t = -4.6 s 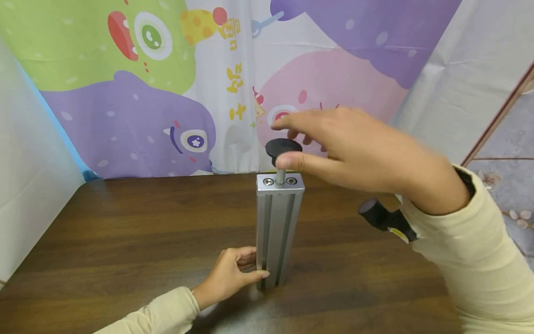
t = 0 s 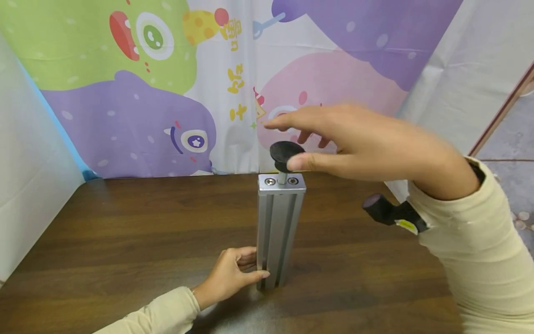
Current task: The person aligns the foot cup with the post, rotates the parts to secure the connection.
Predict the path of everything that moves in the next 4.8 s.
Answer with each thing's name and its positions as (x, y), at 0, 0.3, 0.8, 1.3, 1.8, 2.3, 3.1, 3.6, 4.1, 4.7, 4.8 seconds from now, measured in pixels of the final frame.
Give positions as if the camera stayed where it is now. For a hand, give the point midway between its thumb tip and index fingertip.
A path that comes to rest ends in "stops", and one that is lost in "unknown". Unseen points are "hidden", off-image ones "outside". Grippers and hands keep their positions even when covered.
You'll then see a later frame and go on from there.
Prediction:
right hand: (275, 148) (282, 156) (275, 154) (276, 156) (281, 159) (274, 158) unknown

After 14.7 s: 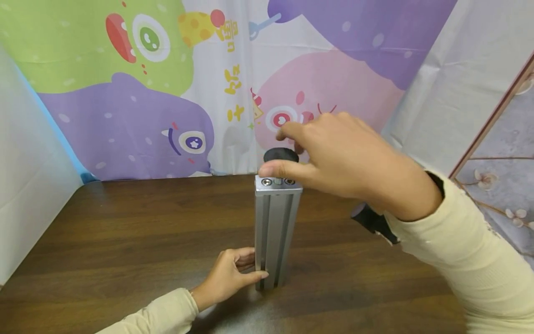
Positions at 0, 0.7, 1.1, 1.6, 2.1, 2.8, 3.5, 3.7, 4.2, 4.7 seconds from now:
right hand: (268, 159) (274, 164) (274, 162) (274, 162) (272, 162) (272, 163) (276, 166) (277, 166) (275, 162) (272, 167)

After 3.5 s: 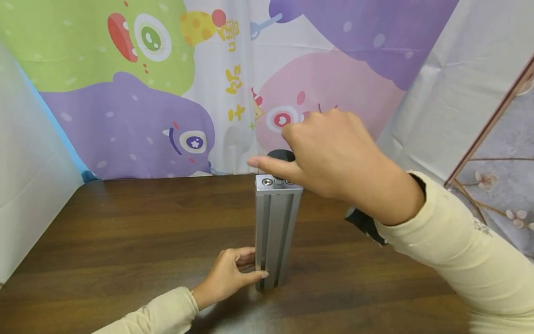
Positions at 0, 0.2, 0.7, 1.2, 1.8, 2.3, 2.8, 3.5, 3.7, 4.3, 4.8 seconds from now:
black foot cup with threaded stem: (281, 157) (282, 156) (281, 162) (279, 158) (283, 157) (282, 168) (280, 157) (281, 163) (282, 165) (279, 157) (281, 157)

